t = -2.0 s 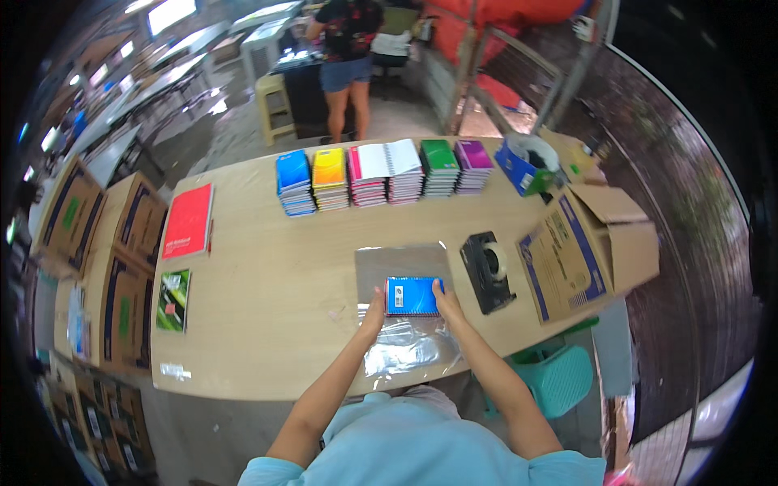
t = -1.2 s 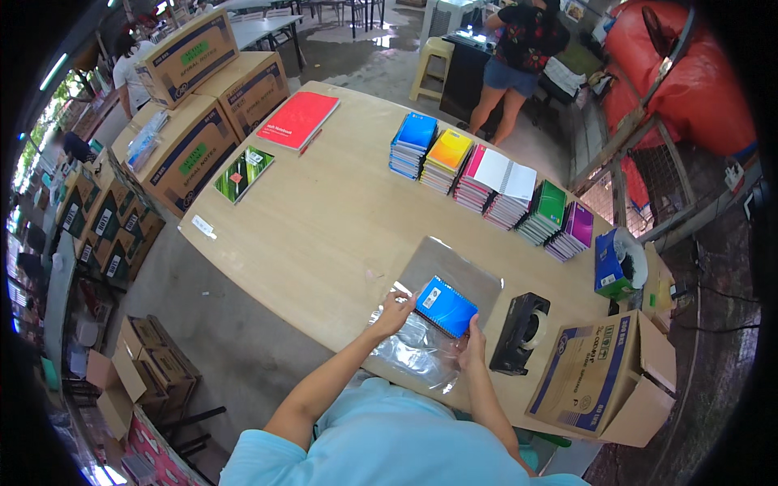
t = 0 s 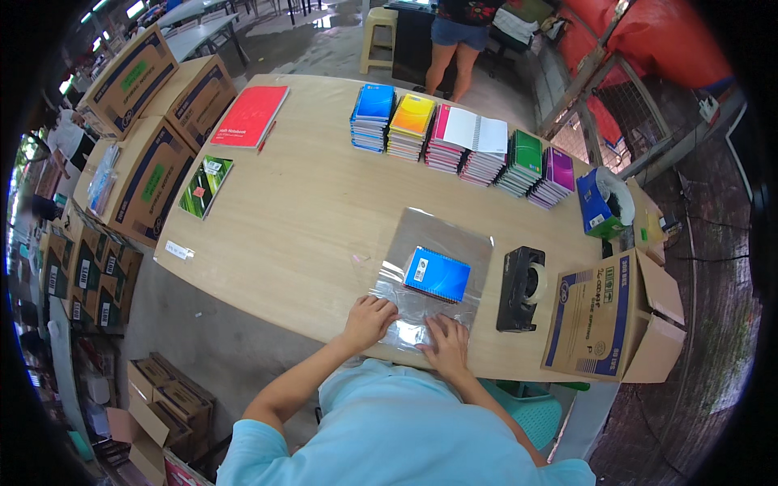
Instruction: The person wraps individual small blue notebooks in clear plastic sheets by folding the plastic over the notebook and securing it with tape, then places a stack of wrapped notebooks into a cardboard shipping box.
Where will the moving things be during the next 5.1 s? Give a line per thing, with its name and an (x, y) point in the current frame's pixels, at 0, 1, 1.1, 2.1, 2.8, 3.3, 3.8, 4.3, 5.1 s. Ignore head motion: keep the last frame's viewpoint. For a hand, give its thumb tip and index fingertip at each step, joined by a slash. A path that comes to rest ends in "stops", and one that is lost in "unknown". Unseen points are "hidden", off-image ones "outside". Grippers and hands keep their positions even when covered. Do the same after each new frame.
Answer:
stack of small spiral notebooks with blue cover: (436, 275) (437, 274) (437, 274) (506, 343) (465, 269) (466, 275) (466, 272) stops
clear plastic sheet: (419, 310) (421, 312) (421, 312) (428, 311) (410, 322) stops
left hand: (397, 320)/(393, 315) (433, 265)/(415, 270) (435, 267)/(416, 270) (402, 314)/(405, 292) (384, 375)/(397, 351) (350, 389)/(343, 385) (396, 354)/(384, 317) (336, 395)/(328, 402) (389, 385)/(406, 367)
right hand: (416, 349)/(429, 319) (454, 270)/(453, 280) (454, 271)/(454, 280) (536, 343)/(517, 318) (488, 260)/(466, 249) (496, 264)/(461, 253) (494, 260)/(463, 251) (492, 260)/(459, 250) (484, 259)/(457, 254)

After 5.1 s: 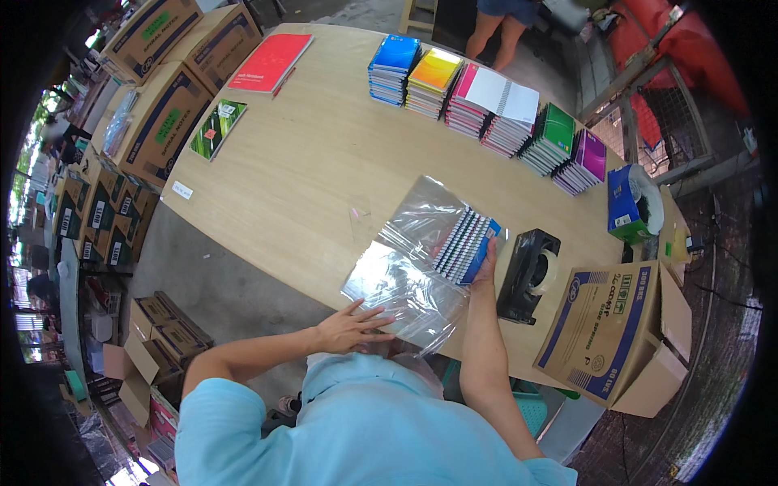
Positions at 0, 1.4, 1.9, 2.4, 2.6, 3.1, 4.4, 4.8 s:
stack of small spiral notebooks with blue cover: (467, 245) (496, 256) (454, 219) (459, 218) (457, 219) (451, 222) (490, 192) (512, 187)
clear plastic sheet: (405, 293) (408, 273) (397, 267) (401, 273) (398, 275) (395, 275) (396, 268) (404, 269)
left hand: (369, 353)/(390, 337) (418, 271)/(428, 241) (412, 325)/(436, 311) (394, 291)/(404, 265) (416, 263)/(412, 231) (426, 252)/(421, 219) (403, 293)/(406, 253) (370, 256)/(362, 226)
right hand: (495, 237)/(467, 227) (526, 251)/(507, 228) (483, 209)/(453, 197) (486, 205)/(458, 196) (484, 205)/(454, 197) (476, 207)/(450, 199) (511, 179)/(497, 179) (507, 178)/(535, 182)

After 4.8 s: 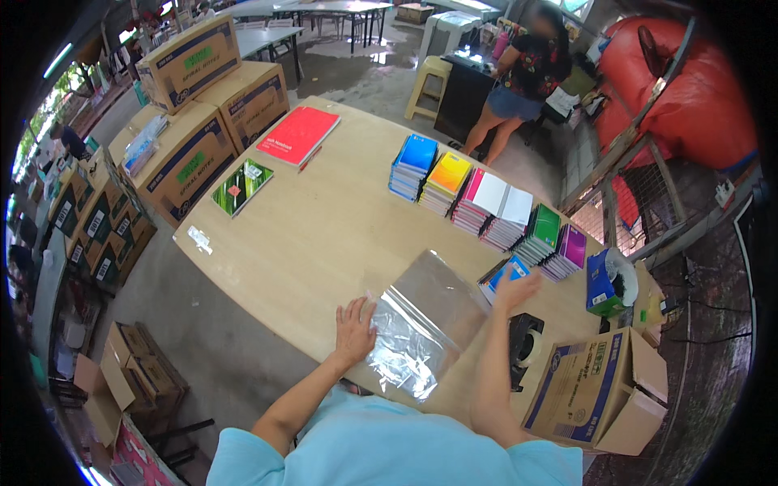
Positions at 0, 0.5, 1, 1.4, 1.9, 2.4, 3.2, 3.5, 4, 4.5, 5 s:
clear plastic sheet: (407, 345) (397, 335) (394, 333) (407, 336) (405, 344) (405, 343) (400, 344) (406, 342) (400, 341) stops
left hand: (379, 332)/(375, 305) (378, 314)/(371, 286) (376, 314)/(370, 285) (385, 320)/(375, 291) (380, 369)/(380, 337) (374, 363)/(384, 336) (402, 385)/(413, 352) (411, 390)/(420, 359) (391, 394)/(396, 355) (388, 374)/(395, 342) (386, 380)/(397, 347)
right hand: (501, 268)/(525, 270) (411, 314)/(429, 290) (370, 301)/(375, 279) (417, 316)/(440, 298) (419, 375)/(441, 350) (416, 402)/(422, 377) (445, 436)/(451, 431) (420, 372)/(428, 353) (451, 421)/(474, 394) (394, 375)/(415, 347) (410, 364)/(429, 337)

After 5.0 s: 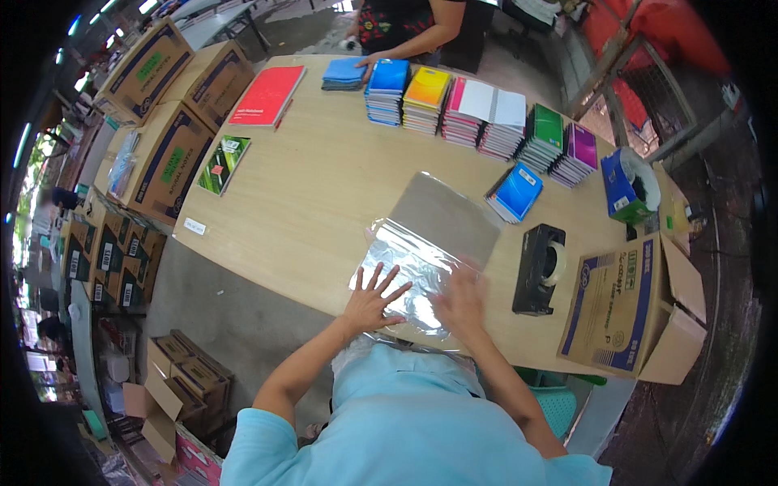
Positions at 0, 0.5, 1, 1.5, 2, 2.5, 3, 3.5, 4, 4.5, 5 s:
stack of small spiral notebooks with blue cover: (515, 192) (515, 192) (515, 192) (515, 192) (530, 206) (502, 185) (447, 247) (443, 259) (461, 271) (438, 273) (436, 274)
left hand: (405, 321)/(410, 283) (396, 347)/(408, 290) (393, 332)/(411, 289) (423, 257)/(426, 226) (510, 193)/(492, 179) (500, 188)/(492, 188) (448, 277)/(431, 216) (440, 282)/(436, 240) (391, 313)/(386, 283) (391, 319)/(388, 289) (392, 323)/(388, 295)
right hand: (427, 299)/(442, 266) (468, 262)/(489, 236) (441, 346)/(449, 297) (436, 254)/(445, 228) (536, 193)/(538, 202) (507, 175)/(510, 185) (441, 274)/(468, 237) (435, 269)/(462, 249) (457, 255)/(463, 239) (422, 262)/(430, 243) (418, 267)/(428, 246)

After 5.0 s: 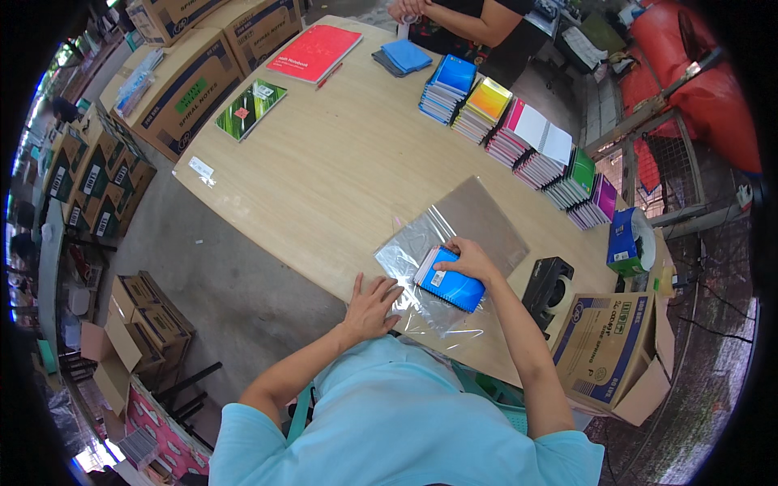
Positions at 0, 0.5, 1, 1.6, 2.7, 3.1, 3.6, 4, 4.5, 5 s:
stack of small spiral notebooks with blue cover: (450, 278) (448, 279) (454, 278) (454, 278) (453, 277) (445, 275) (440, 267) (454, 256) stops
clear plastic sheet: (433, 275) (429, 273) (431, 266) (432, 267) (426, 262) (418, 266) (419, 259) (432, 247) (442, 245) (436, 253)
left hand: (397, 318)/(401, 289) (386, 335)/(403, 315) (392, 317)/(405, 307) (437, 326)/(457, 308) (445, 318)/(468, 292) (440, 311)/(464, 290) (450, 297)/(454, 282) (457, 291)/(461, 271) (454, 292)/(474, 268) (449, 290)/(465, 276)
right hand: (436, 268)/(447, 250) (433, 269)/(446, 249) (434, 342)/(439, 323) (491, 296)/(492, 297) (460, 247)/(464, 242) (458, 266)/(452, 260) (458, 271)/(452, 263) (470, 258)/(468, 253) (478, 255)/(478, 249) (473, 257)/(472, 252)

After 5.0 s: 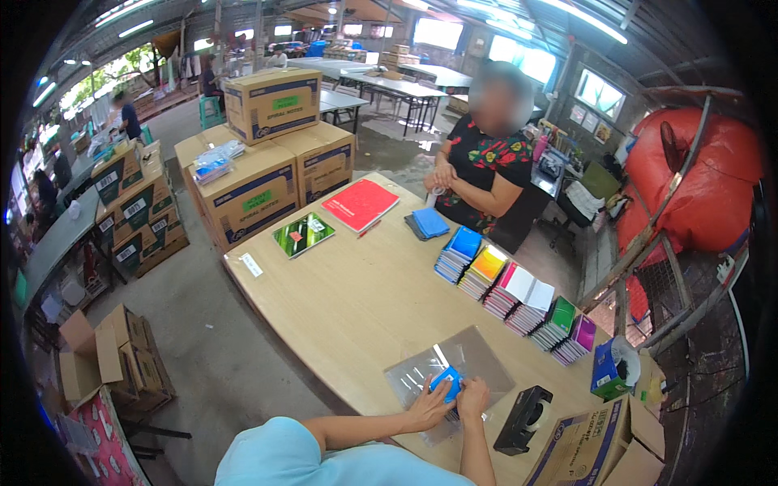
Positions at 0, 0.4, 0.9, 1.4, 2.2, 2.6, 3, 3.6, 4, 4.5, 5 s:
stack of small spiral notebooks with blue cover: (446, 385) (447, 385) (443, 382) (452, 389) (460, 394) (456, 393) (460, 392) (455, 393) stops
piece of clear tape: hidden hidden hidden hidden hidden hidden hidden hidden hidden (518, 448) (459, 396)
left hand: (439, 412)/(454, 401) (441, 412)/(448, 401) (440, 409)/(450, 387) (443, 412)/(453, 389) (424, 414)/(443, 398) (453, 371)/(465, 372) (439, 398)/(455, 382) (436, 400)/(452, 390) stops
right hand: (463, 387)/(462, 383) (459, 389)/(457, 388) (446, 387)/(446, 385) (450, 392)/(451, 390) (442, 408)/(457, 391) (437, 406)/(454, 389) (438, 408)/(455, 391) (465, 409)/(472, 397) (479, 442)/(481, 438) (512, 450)/(508, 455) (464, 399)/(459, 405)

